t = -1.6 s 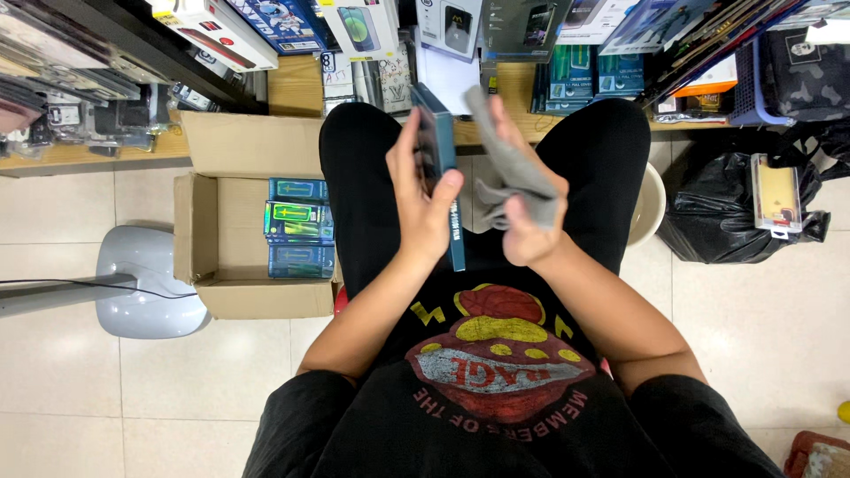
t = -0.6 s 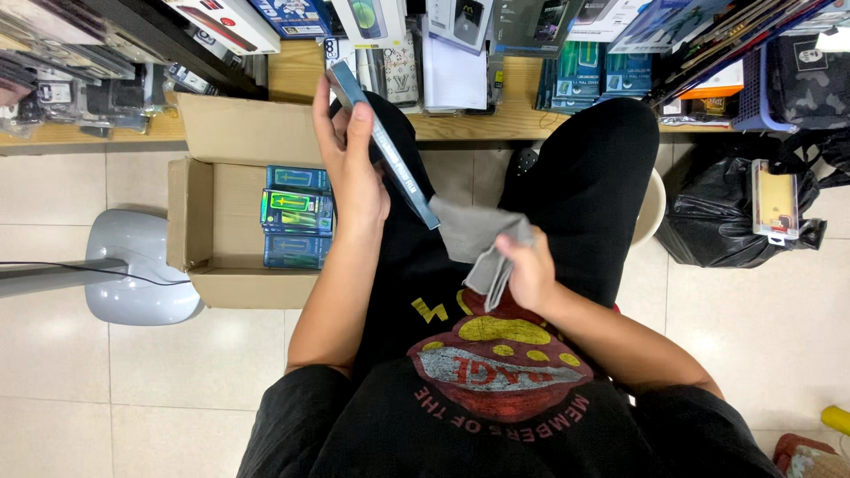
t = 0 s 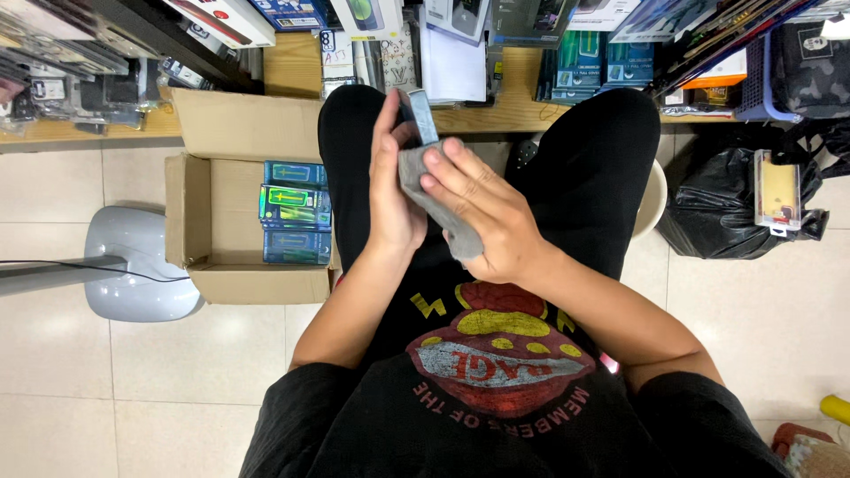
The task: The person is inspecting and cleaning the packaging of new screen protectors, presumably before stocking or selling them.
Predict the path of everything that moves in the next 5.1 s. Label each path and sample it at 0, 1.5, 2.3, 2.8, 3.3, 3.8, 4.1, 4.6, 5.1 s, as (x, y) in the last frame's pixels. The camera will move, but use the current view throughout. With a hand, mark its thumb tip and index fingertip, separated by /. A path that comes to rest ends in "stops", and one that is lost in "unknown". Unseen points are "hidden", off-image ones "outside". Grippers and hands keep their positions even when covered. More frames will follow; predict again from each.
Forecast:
blue screen protector box: (425, 130) (405, 173) (432, 178) (448, 192) (447, 122) (380, 121) (401, 152) (446, 217) (451, 121)
gray cleaning cloth: (436, 202) (511, 200) (538, 167) (535, 150) (455, 169) (440, 226) (517, 177) (468, 127) (455, 189)
left hand: (389, 144)/(395, 97) (378, 118)/(390, 113) (415, 173)/(411, 145) (401, 154)/(453, 149) (394, 153)/(450, 141) (322, 110)/(381, 63) (354, 133)/(404, 102) (413, 176)/(468, 154) (394, 152)/(466, 133)
right hand: (441, 231)/(425, 179) (533, 177)/(516, 172) (554, 181)/(548, 157) (562, 148)/(544, 134) (429, 249)/(408, 195) (450, 282)/(419, 244) (531, 199)/(520, 171) (459, 187)/(451, 123) (431, 254)/(405, 213)

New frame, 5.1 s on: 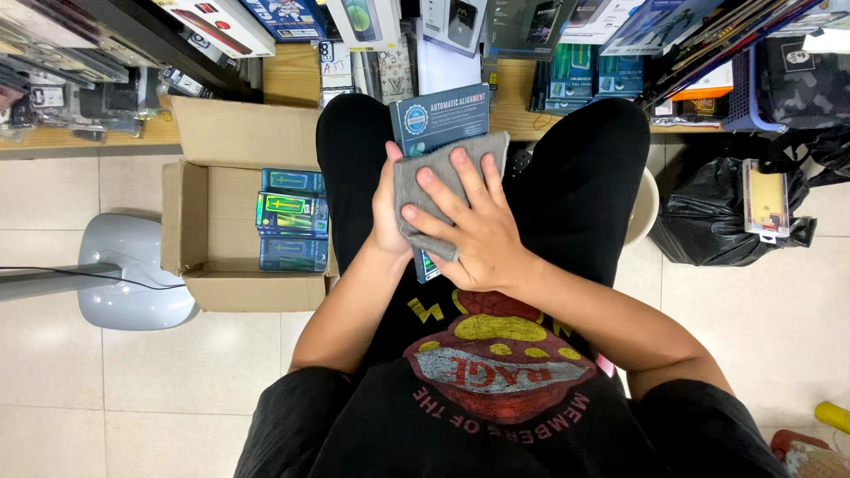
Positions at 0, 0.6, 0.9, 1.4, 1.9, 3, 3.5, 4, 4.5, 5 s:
blue screen protector box: (445, 122) (370, 123) (334, 122) (398, 175) (429, 232) (381, 135) (381, 160) (367, 178) (395, 140) (421, 146)
gray cleaning cloth: (449, 189) (427, 241) (481, 218) (435, 231) (459, 157) (440, 238) (496, 195) (460, 235) (632, 88) (621, 99)
left hand: (389, 152)/(459, 134) (301, 101)/(364, 52) (257, 121)/(294, 69) (367, 222)/(415, 180) (401, 246)/(420, 182) (315, 120)/(376, 81) (320, 218)/(327, 109) (365, 230)/(330, 139) (367, 161)/(373, 119) (379, 122)/(422, 104)
right hand: (425, 252)/(399, 212) (436, 292)/(401, 259) (513, 204)/(495, 192) (429, 303)/(392, 257) (447, 229)/(431, 167) (436, 302)/(396, 271) (514, 189)/(494, 176) (479, 215)/(465, 213) (681, 89)/(652, 80) (654, 91)/(635, 90)

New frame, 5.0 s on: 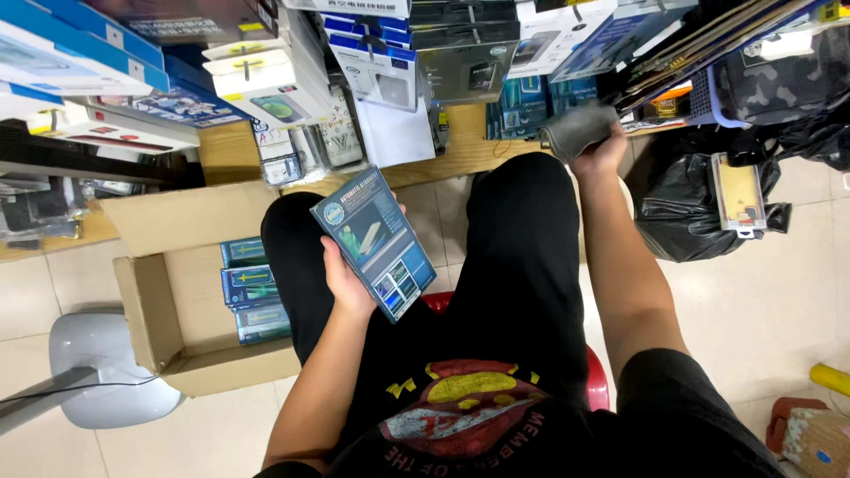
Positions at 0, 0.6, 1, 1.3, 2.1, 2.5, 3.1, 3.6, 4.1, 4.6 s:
blue screen protector box: (376, 244) (397, 252) (416, 225) (425, 238) (416, 190) (408, 193) (403, 194) (416, 195) (421, 198) (431, 209)
gray cleaning cloth: (580, 130) (567, 107) stops
left hand: (324, 234)/(368, 196) (354, 223)/(407, 201) (373, 202)/(419, 182) (403, 215)/(412, 191) (422, 213)/(399, 157) (420, 217)/(414, 161) (418, 218)/(416, 161) (424, 217)/(428, 165) (428, 223)/(420, 161) (433, 241)/(435, 169)
right hand: (613, 111)/(593, 109) (584, 116)/(585, 114) (450, 167)/(440, 144) (439, 182)/(436, 183) (439, 196)/(426, 180) (443, 197)/(435, 182) (443, 197)/(437, 184) (459, 192)/(450, 187) (446, 203)/(427, 165) (463, 201)/(448, 179)

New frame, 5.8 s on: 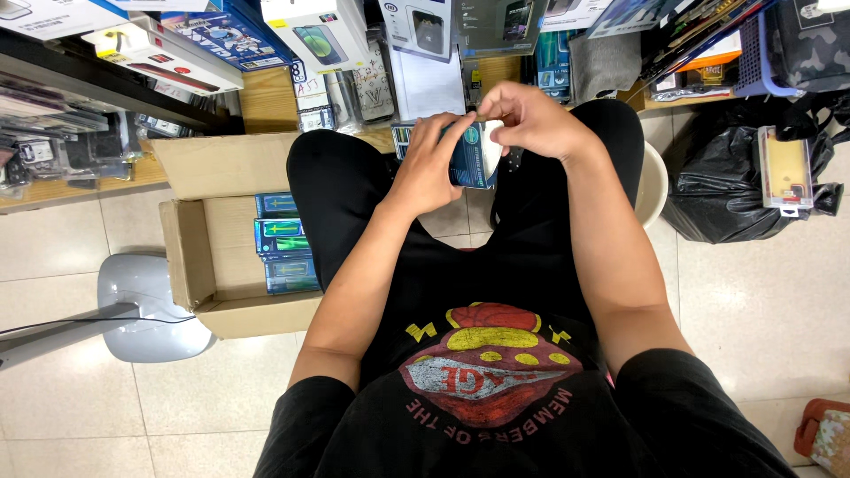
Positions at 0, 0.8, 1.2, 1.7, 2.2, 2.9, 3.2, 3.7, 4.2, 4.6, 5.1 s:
blue screen protector box: (462, 153) (448, 130) (433, 123) (431, 121) (433, 122) (414, 132) (387, 155) (359, 200) (327, 205) (328, 214) (314, 216)
plastic-wrapped screen protector with yellow arrow: hidden hidden hidden hidden hidden (489, 100) (501, 70) (464, 89) (447, 113) (429, 124) (385, 182)
left hand: (462, 187)/(470, 114) (462, 167)/(438, 99) (453, 153)/(403, 82) (441, 132)/(413, 92) (438, 144)/(433, 93) (444, 162)/(448, 83) (408, 189)/(370, 108) (350, 182)/(282, 157) (309, 192)/(261, 163) (333, 194)/(290, 166) (341, 200)/(414, 139)
right hand: (490, 137)/(485, 118) (483, 141)/(469, 141) (452, 159)/(458, 158) (456, 140)/(449, 131) (463, 137)/(457, 134) (518, 102)/(514, 99) (571, 58)/(577, 56) (532, 82)/(539, 85) (511, 108)/(518, 111) (492, 147)/(504, 147) (463, 215)/(439, 194)

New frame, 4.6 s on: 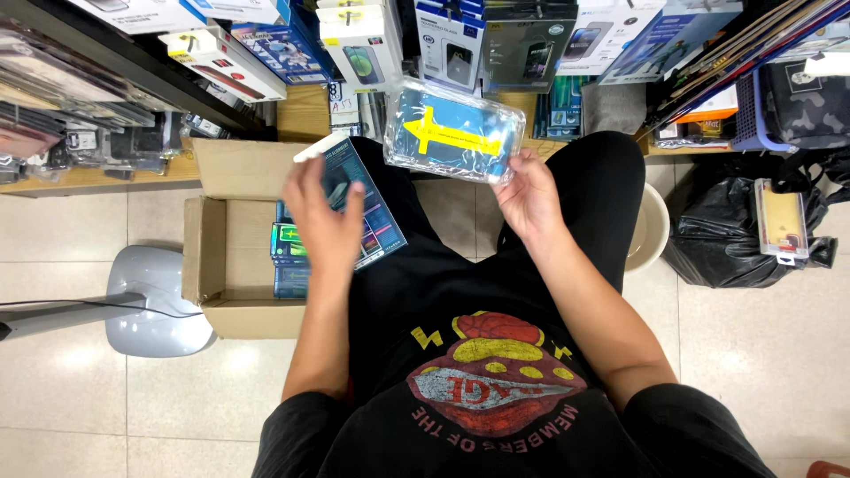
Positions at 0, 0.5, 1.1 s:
plastic-wrapped screen protector with yellow arrow: (454, 133) (412, 173) (475, 246)
left hand: (361, 186)/(327, 156) (373, 184)/(441, 140) (451, 210)/(507, 227)
right hand: (508, 157)/(519, 158) (477, 217)/(456, 197) (501, 194)/(500, 201)

